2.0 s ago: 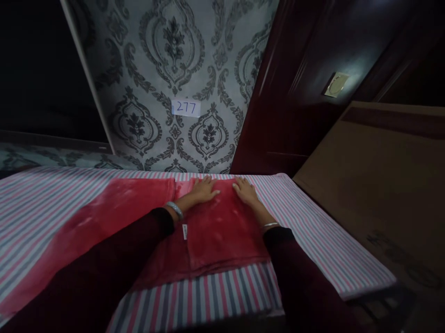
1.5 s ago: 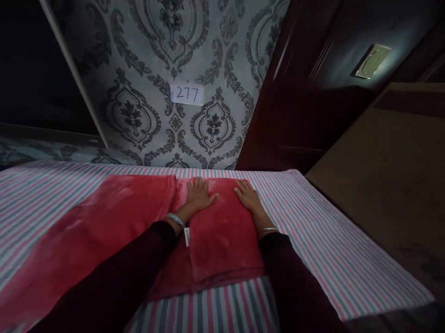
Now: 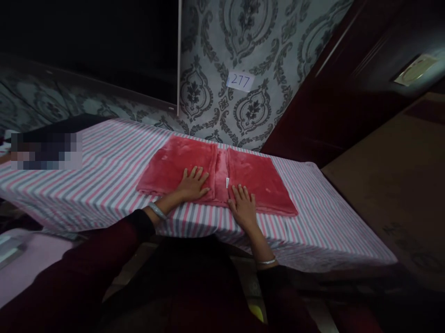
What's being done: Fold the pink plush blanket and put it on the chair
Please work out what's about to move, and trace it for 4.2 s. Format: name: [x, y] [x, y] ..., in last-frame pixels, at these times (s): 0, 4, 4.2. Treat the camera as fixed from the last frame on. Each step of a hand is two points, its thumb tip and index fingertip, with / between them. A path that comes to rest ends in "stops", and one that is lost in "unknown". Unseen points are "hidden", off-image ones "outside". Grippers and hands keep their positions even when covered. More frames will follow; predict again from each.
pink plush blanket: [219, 178] [247, 171] [226, 172]
left hand: [208, 189]/[207, 174] [222, 158]/[216, 147] [192, 149]/[194, 146]
right hand: [229, 200]/[231, 187] [276, 181]/[276, 173] [255, 193]/[257, 180]

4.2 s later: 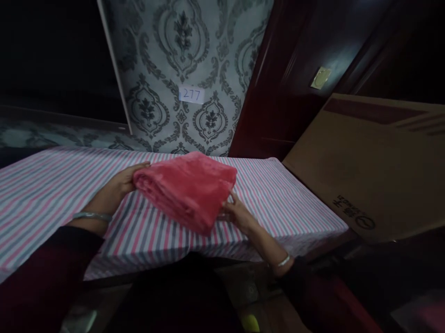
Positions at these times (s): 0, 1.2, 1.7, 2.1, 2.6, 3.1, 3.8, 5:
pink plush blanket: [189, 189] [153, 188] [153, 201] [154, 200] [154, 204] [150, 198] stops
left hand: [152, 171]/[154, 167] [120, 174]/[121, 167] [104, 205]/[102, 204] [100, 214]/[89, 228] [133, 171]/[131, 162] [151, 182]/[143, 173] [147, 181]/[139, 172] [167, 234]/[171, 209]
right hand: [221, 203]/[224, 188] [208, 192]/[212, 187] [204, 208]/[207, 209] [204, 209]/[209, 212] [186, 167]/[191, 161] [181, 177]/[187, 171] [181, 177]/[186, 170] [164, 179]/[163, 170]

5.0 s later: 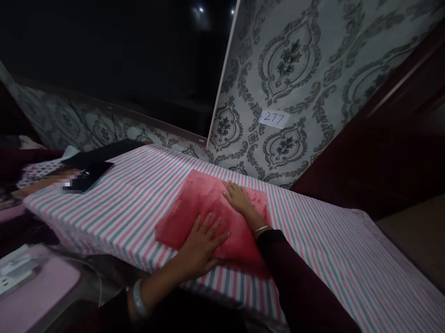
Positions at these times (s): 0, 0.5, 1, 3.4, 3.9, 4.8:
pink plush blanket: [216, 215] [216, 215] [216, 215] [220, 217] [220, 219] [224, 222]
left hand: [220, 261]/[231, 233] [206, 197]/[212, 188] [201, 199]/[201, 187] [186, 192]/[179, 185] [185, 199]/[178, 186] [202, 214]/[198, 189]
right hand: [224, 193]/[224, 183] [199, 224]/[195, 206] [202, 221]/[197, 208] [262, 213]/[260, 208] unknown

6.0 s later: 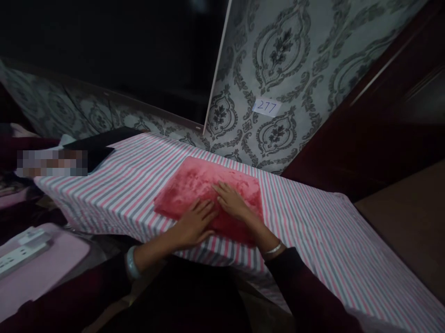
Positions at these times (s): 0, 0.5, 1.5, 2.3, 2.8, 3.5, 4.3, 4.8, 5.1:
left hand: [213, 230]/[218, 211] [211, 242]/[222, 219] [193, 218]/[197, 201] [190, 214]/[195, 199] [242, 198]/[248, 191] [255, 183]/[252, 178] [237, 189]/[243, 186] [226, 179]/[232, 175] [226, 176]/[230, 171]
right hand: [217, 197]/[212, 186] [211, 176]/[212, 168] [183, 179]/[182, 168] [197, 180]/[196, 169] [228, 220]/[227, 203] [226, 221]/[227, 205] [207, 213]/[202, 199] [203, 217]/[198, 200] [203, 217]/[198, 201]

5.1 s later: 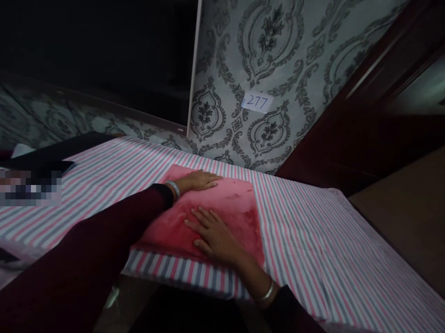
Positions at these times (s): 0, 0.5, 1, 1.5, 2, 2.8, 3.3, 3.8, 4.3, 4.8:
left hand: [217, 184]/[222, 177] [195, 195]/[204, 184] [194, 177]/[198, 173] [199, 170]/[200, 164] [248, 216]/[255, 205] [233, 213]/[238, 198] [160, 204]/[152, 190] [158, 209]/[158, 196] [199, 235]/[195, 207] [185, 230]/[182, 206]
right hand: [191, 243]/[184, 222] [157, 252]/[147, 229] [151, 254]/[141, 232] [155, 252]/[147, 229] [219, 251]/[214, 229] [224, 264]/[220, 240] [259, 235]/[258, 222] [258, 235]/[257, 217] [204, 223]/[200, 205] [214, 223]/[214, 206]

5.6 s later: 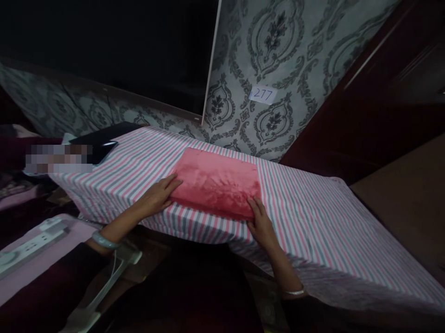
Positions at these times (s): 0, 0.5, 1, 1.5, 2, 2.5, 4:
pink plush blanket: [216, 183] [230, 152] [218, 186] stops
left hand: [170, 200]/[181, 183] [172, 131]/[176, 117] [196, 139]/[195, 136] [213, 169]/[210, 159] [196, 161]/[194, 154] [220, 180]/[220, 166] [205, 212]/[210, 193]
right hand: [252, 220]/[247, 199] [290, 157]/[296, 143] [258, 157]/[257, 155] [235, 174]/[237, 166] [235, 173]/[236, 167] [227, 181]/[230, 172] [229, 211]/[231, 195]

